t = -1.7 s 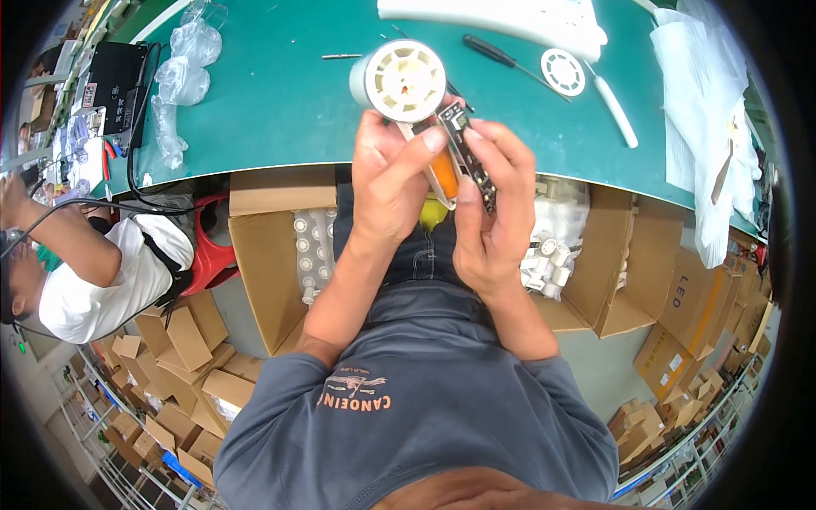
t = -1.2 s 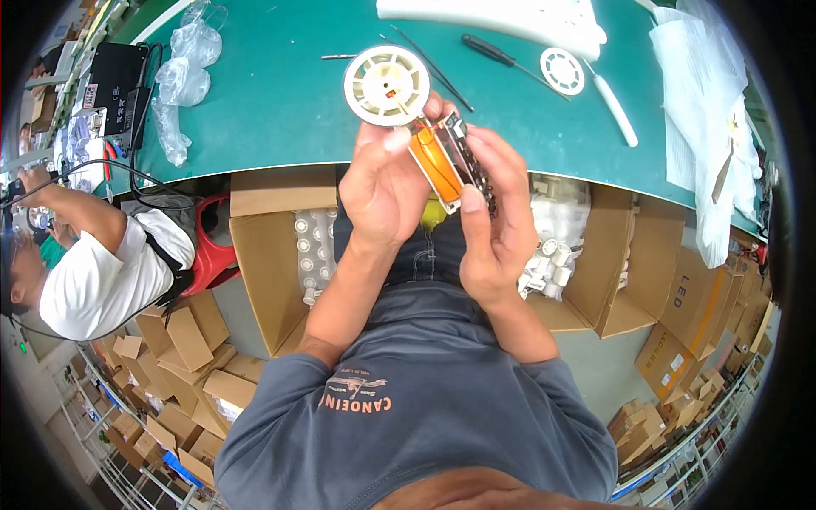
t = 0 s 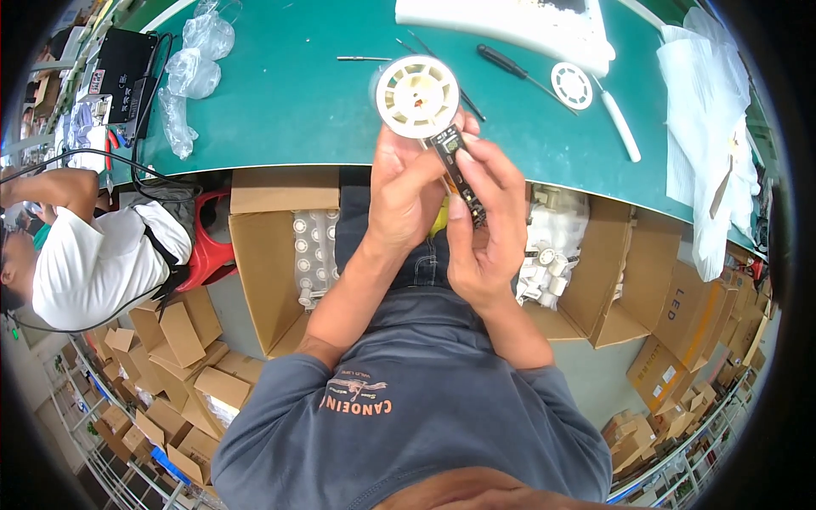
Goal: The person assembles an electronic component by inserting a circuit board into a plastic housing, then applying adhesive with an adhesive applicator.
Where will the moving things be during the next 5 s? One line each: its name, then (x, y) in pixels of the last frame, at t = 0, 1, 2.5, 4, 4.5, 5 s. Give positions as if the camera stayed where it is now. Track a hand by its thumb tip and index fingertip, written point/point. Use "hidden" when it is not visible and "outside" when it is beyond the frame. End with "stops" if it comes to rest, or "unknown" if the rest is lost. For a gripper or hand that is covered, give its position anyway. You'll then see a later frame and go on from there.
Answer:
white plastic fan housing: (420, 107) (406, 99) (403, 80) (360, 126) (379, 138) (394, 153)
black circuit board: (459, 175) (447, 147) (423, 163) hidden hidden hidden
black tweezers: (462, 93) (462, 93) (462, 93) (472, 153) (475, 168) (477, 173)
left hand: (446, 150)/(434, 76) (426, 137)/(432, 78) (418, 121)/(417, 73) (283, 127)/(414, 100) (308, 124)/(434, 136) (324, 130)/(440, 176)
right hand: (461, 195)/(464, 155) (446, 182)/(450, 146) (430, 143)/(423, 119) (487, 167)/(476, 167) (490, 176)/(478, 179) (489, 182)/(476, 182)

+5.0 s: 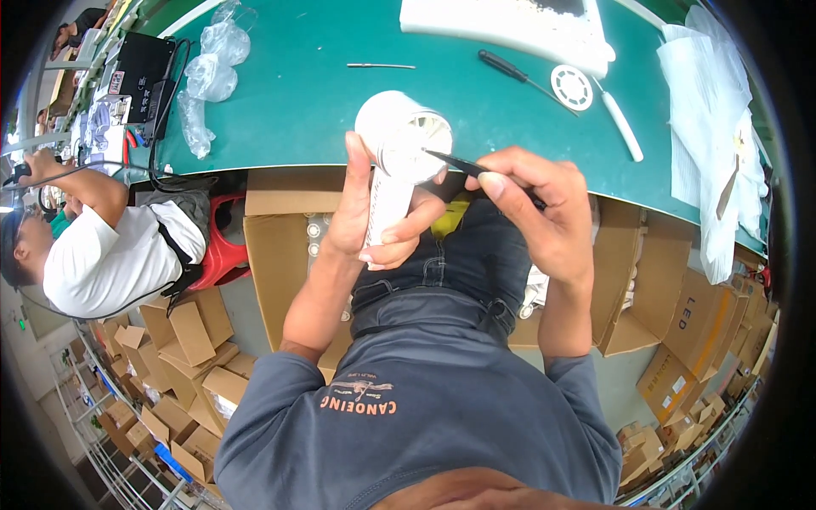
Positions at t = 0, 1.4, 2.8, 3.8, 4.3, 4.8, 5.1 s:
white plastic fan housing: (399, 153) (426, 170) (442, 134) stops
black tweezers: (477, 171) hidden (378, 114) stops
white pen-shaped applicator tool: (620, 124) (620, 124) (628, 126) (484, 181) (500, 175) (501, 167) (540, 172)
left hand: (334, 132)/(443, 175) (344, 150)/(481, 179) (463, 155)/(448, 131) (461, 151)/(440, 130) (466, 159)/(442, 135) (468, 160)/(439, 138) (470, 158)/(447, 134)
right hand: (489, 179)/(477, 181) (480, 157)/(465, 134) (632, 138)/(638, 130) (462, 169)/(477, 139) (468, 156)/(488, 139) (467, 161)/(485, 137) (505, 178)/(529, 154)

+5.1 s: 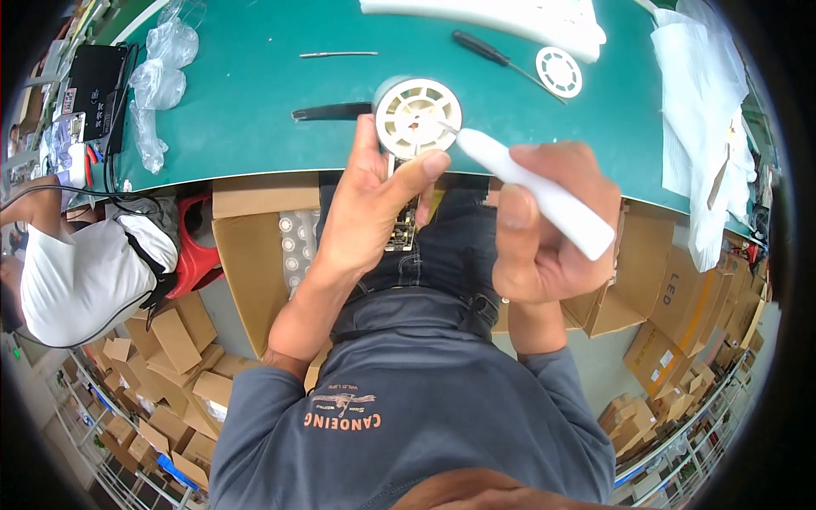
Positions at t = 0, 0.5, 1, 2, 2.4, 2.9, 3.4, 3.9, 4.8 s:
white pen-shaped applicator tool: (532, 190) (515, 184) (449, 207) (563, 174) (535, 200) (484, 207) (464, 202) (460, 183) (490, 206)
right hand: (486, 189)/(515, 160) (480, 178)/(516, 143) (427, 174)/(440, 149) (548, 164)/(562, 137) (515, 191)/(536, 156) (448, 190)/(485, 157) (431, 176)/(455, 146) (425, 162)/(447, 138) (445, 181)/(473, 154)

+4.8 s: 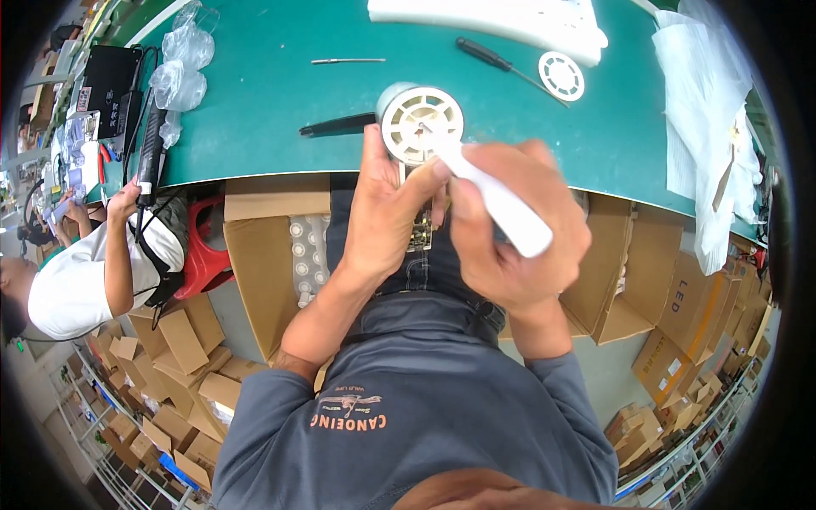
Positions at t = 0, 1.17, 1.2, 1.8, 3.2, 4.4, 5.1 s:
white plastic fan housing: (420, 134) (422, 138) (424, 139) (400, 141) (480, 240) (510, 252) (516, 244)
black tweezers: (340, 125) (327, 133) (329, 133) (282, 144) (370, 340) (421, 363) (428, 354)
white pen-shaped applicator tool: (492, 196) (493, 236) (492, 239) (493, 255) hidden hidden hidden
left hand: (447, 161)/(418, 127) (418, 182)/(398, 109) (416, 180)/(395, 107) (413, 210)/(352, 118) (451, 248)/(444, 233) (470, 250)/(482, 261) (465, 246)/(481, 249)
right hand: (452, 179)/(478, 153) (469, 237)/(503, 201) (468, 241)/(502, 202) (463, 251)/(506, 229) (500, 261)/(517, 230) (524, 266)/(525, 231) (526, 260)/(527, 233)

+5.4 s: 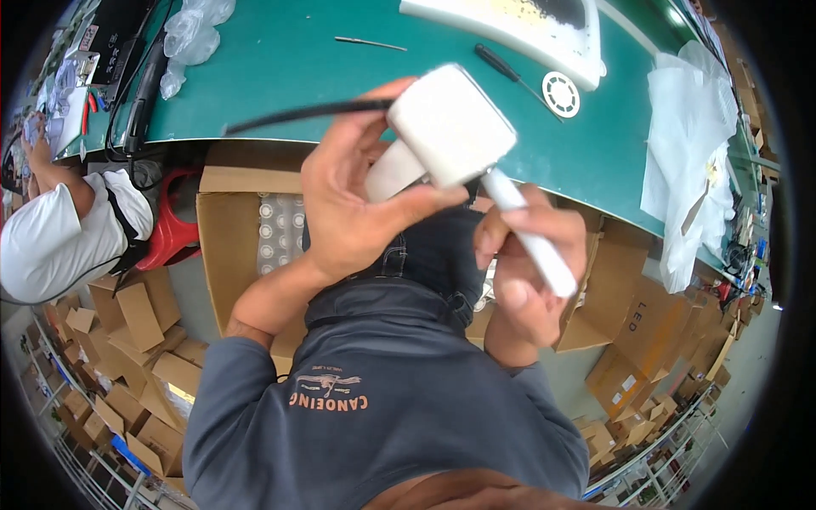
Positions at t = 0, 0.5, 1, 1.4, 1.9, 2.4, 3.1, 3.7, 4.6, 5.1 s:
white plastic fan housing: (444, 133) (444, 125) (442, 119) (439, 115) (406, 105) (386, 94) (377, 102) (372, 107) (376, 115) (377, 122)
black circuit board: hidden (425, 201) (424, 193) (421, 190) (401, 175) (385, 163) (383, 167) (383, 174) (391, 180) (393, 186)
black tweezers: (316, 111) (368, 89) (358, 89) (355, 89) (335, 88) (322, 76) (322, 79) (317, 80) (325, 80) (326, 85)
white pen-shaped applicator tool: (527, 231) (541, 262) (530, 258) (522, 250) (517, 230) (639, 143) (643, 134) (647, 60) (617, 55) (609, 24)
left hand: (455, 197)/(412, 89) (424, 127)/(435, 95) (420, 129)/(426, 102) (420, 123)/(424, 100) (389, 112)/(397, 89) (368, 94)/(367, 66) (368, 103)/(354, 73) (363, 114)/(350, 77) (373, 123)/(351, 84) (372, 128)/(350, 97)
right hand: (512, 292)/(514, 216) (509, 260)/(537, 208) (503, 250)/(526, 202) (496, 240)/(512, 195) (487, 219)/(501, 186) (630, 127)/(631, 110) (644, 125)/(638, 109) (622, 46)/(623, 45) (603, 50)/(601, 45) (594, 17)/(591, 15)

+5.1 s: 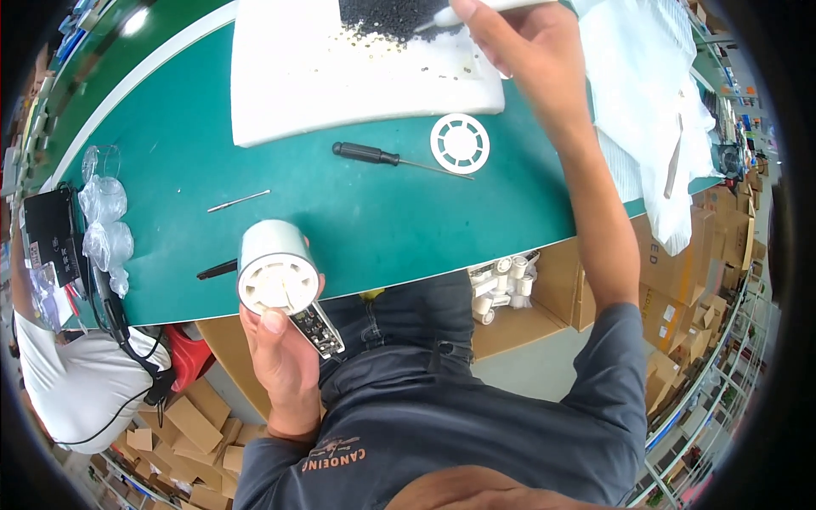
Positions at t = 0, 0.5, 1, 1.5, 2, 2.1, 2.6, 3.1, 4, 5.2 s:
white plastic fan housing: (279, 275) (281, 290) (280, 295) (284, 297) (286, 298) (287, 298) (286, 297) (287, 297) (298, 260) (236, 281)
black circuit board: (318, 330) (321, 335) (322, 337) (325, 339) (326, 340) (326, 340) (326, 339) (326, 340) (325, 320) (299, 332)
black tweezers: (219, 269) (220, 271) (220, 274) (221, 276) (221, 276) (221, 277) (221, 276) (222, 276) (225, 267) (177, 331)
white pen-shaped applicator tool: (485, 6) (513, 11) (509, 13) (490, 18) (487, 19) (495, 21) (496, 14) (490, 18) (504, 35) (366, 396)
left hand: (267, 309)/(252, 248) (277, 321)/(259, 255) (279, 328)/(259, 258) (281, 330)/(262, 260) unknown
right hand: (460, 9)/(456, 7) (482, 13)/(491, 11) (479, 19)/(489, 15) (463, 25)/(468, 18) (460, 26)/(466, 19) (459, 28)/(463, 23) (469, 19)/(475, 17) (464, 26)/(470, 23) (535, 35)/(479, 18) (349, 382)/(328, 387)

